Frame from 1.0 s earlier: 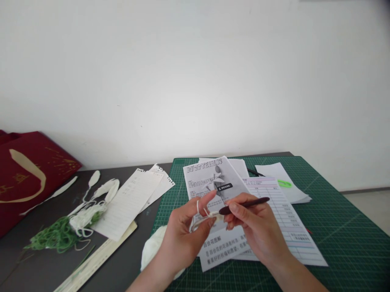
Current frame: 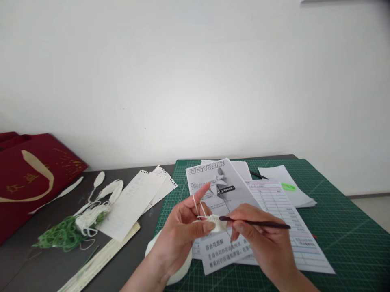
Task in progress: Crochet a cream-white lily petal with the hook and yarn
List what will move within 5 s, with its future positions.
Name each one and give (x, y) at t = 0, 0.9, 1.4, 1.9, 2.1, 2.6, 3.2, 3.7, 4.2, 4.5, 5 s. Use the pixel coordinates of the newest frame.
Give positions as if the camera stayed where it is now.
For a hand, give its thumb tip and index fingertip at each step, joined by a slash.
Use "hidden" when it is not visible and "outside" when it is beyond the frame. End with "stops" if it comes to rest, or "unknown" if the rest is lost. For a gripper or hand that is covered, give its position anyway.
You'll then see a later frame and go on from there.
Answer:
dark-handled crochet hook: (249, 222) (254, 214) (247, 213) (248, 227) (249, 214) (253, 212) (239, 208) (249, 228) (246, 217) (249, 219) (242, 210)
cream-white crocheted petal: (216, 224) (218, 254) (217, 219) (215, 223) (216, 229) (215, 246) (218, 229) (217, 221) (221, 227) (217, 217) (221, 232)
left hand: (215, 224)/(211, 186) (217, 252)/(224, 214) (216, 217)/(212, 190) (215, 223)/(211, 187) (215, 229)/(215, 191) (210, 247)/(218, 200) (218, 231)/(222, 214) (218, 221)/(216, 207) (219, 225)/(205, 182) (216, 216)/(202, 183) (220, 234)/(215, 193)
right hand: (234, 223)/(231, 221) (249, 214)/(244, 217) (236, 214)/(232, 207) (234, 227)/(228, 223) (239, 218)/(234, 213) (249, 215)/(244, 214) (236, 203)/(231, 206) (232, 224)/(225, 216) (235, 217)/(230, 214) (233, 219)/(227, 212) (236, 211)/(232, 211)

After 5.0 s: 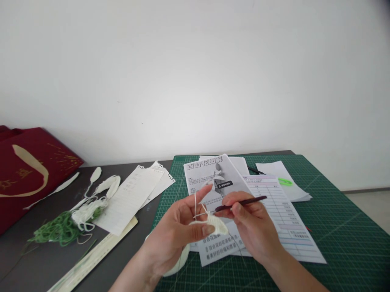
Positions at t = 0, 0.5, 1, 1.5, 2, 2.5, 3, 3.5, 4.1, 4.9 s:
dark-handled crochet hook: (238, 204) (245, 206) (258, 220) (216, 242) (225, 237) (238, 243) (224, 236) (261, 240) (242, 202) (241, 209)
cream-white crocheted petal: (217, 225) (219, 245) (218, 242) (209, 217) (210, 209) (212, 210) (210, 204) (213, 212) (217, 218) (213, 211)
left hand: (216, 228)/(212, 188) (220, 245)/(220, 200) (220, 243)/(224, 215) (207, 217)/(205, 189) (205, 212)/(201, 184) (209, 213)/(203, 182) (204, 209)/(195, 179) (210, 215)/(204, 221) (217, 222)/(216, 221) (217, 208)/(211, 185)
right hand: (232, 205)/(228, 206) (243, 204)/(237, 213) (249, 227)/(238, 233) (215, 252)/(209, 257) (225, 240)/(212, 236) (230, 236)/(215, 232) (223, 240)/(210, 232) (242, 234)/(229, 230) (237, 198)/(230, 201) (229, 207)/(224, 201)

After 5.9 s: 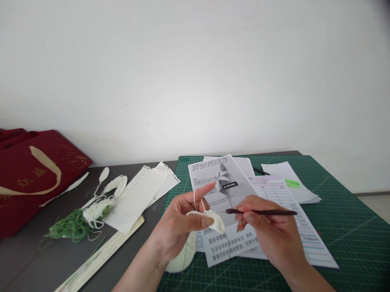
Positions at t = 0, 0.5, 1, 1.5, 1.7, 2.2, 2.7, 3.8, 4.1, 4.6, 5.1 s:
dark-handled crochet hook: (256, 213) (262, 211) (245, 204) (244, 241) (253, 226) (257, 209) (253, 207) (247, 204) (245, 204) (244, 210) (245, 211)
cream-white crocheted petal: (214, 221) (213, 239) (219, 218) (221, 211) (218, 216) (215, 231) (216, 240) (223, 219) (222, 219) (218, 222) (219, 217)
left hand: (214, 221)/(216, 190) (211, 240)/(220, 202) (218, 220)/(219, 190) (222, 210)/(212, 182) (220, 214)/(212, 182) (215, 233)/(217, 192) (216, 239)/(220, 205) (220, 218)/(222, 199) (219, 221)/(221, 204) (216, 218)/(220, 199) (219, 218)/(218, 191)
right hand: (245, 214)/(241, 210) (254, 212)/(249, 212) (239, 202)/(234, 200) (234, 233)/(223, 220) (237, 222)/(231, 217) (251, 211)/(245, 207) (249, 204)/(245, 205) (230, 210)/(233, 207) (229, 210)/(233, 207) (226, 214)/(230, 215) (227, 213)/(229, 215)

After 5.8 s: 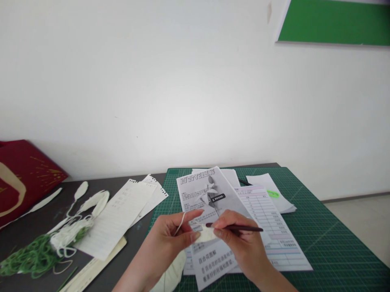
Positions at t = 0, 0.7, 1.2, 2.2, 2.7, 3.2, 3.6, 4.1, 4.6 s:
dark-handled crochet hook: (231, 227) (233, 227) (232, 229) (234, 229) (234, 226) (228, 213) (228, 215) (227, 220) (226, 221)
left hand: (204, 233)/(205, 214) (208, 227)/(203, 202) (206, 227)/(206, 214) (207, 224)/(205, 204) (210, 226)/(200, 194) (211, 230)/(203, 203) (209, 230)/(203, 203) (206, 230)/(200, 200) (205, 231)/(199, 199)
right hand: (214, 229)/(217, 231) (217, 227)/(218, 231) (214, 229)/(215, 233) (217, 226)/(218, 230) (217, 226)/(218, 227) (221, 213)/(218, 211) (219, 214)/(217, 212) (211, 227)/(215, 220) (210, 227)/(213, 220)

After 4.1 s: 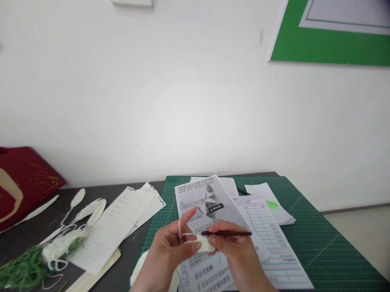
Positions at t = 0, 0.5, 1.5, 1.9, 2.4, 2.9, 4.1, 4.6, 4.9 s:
dark-handled crochet hook: (224, 233) (223, 234) (222, 229) (222, 227) (222, 227) (220, 228) (220, 268) (224, 228) (231, 230)
cream-white crocheted petal: (205, 244) (204, 245) (205, 247) (205, 245) (205, 244) (205, 247) (205, 238) (206, 257) (209, 268)
left hand: (203, 243)/(197, 210) (201, 244)/(197, 209) (204, 246)/(200, 210) (203, 242)/(200, 211) (204, 243)/(200, 210) (204, 249)/(202, 220) (203, 243)/(201, 213) (206, 261)/(205, 228) (207, 269)/(208, 233)
right hand: (207, 240)/(212, 232) (207, 239)/(210, 232) (214, 229)/(213, 225) (214, 228)/(213, 224) (213, 228)/(212, 223) (215, 227)/(213, 224) (216, 260)/(205, 252) (222, 224)/(218, 230) (228, 225)/(225, 233)

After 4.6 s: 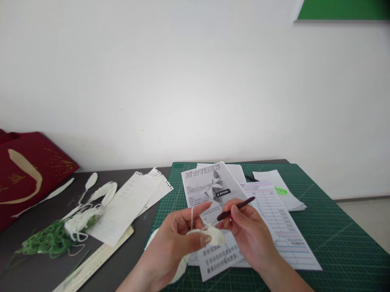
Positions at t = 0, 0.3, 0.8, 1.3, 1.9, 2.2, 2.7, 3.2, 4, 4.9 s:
dark-handled crochet hook: (233, 210) (240, 212) (243, 213) (244, 213) (255, 223) (259, 245) (215, 247) (230, 250) (223, 241) (239, 209)
cream-white crocheted petal: (215, 236) (218, 245) (219, 249) (220, 251) (218, 246) (215, 237) (209, 220) (212, 215) (210, 214) (213, 220)
left hand: (215, 239)/(213, 209) (217, 246)/(216, 214) (218, 252)/(220, 217) (219, 253)/(221, 218) (217, 246)/(219, 216) (215, 238)/(212, 236) (202, 220)/(200, 197) (206, 216)/(199, 193) (205, 217)/(201, 191) (214, 224)/(212, 200)
right hand: (231, 206)/(227, 211) (238, 206)/(234, 214) (240, 209)/(236, 216) (241, 211)/(237, 218) (246, 227)/(238, 230) (238, 242)/(229, 243) (216, 260)/(213, 260) (229, 246)/(214, 242) (230, 257)/(215, 249) (234, 207)/(228, 207)

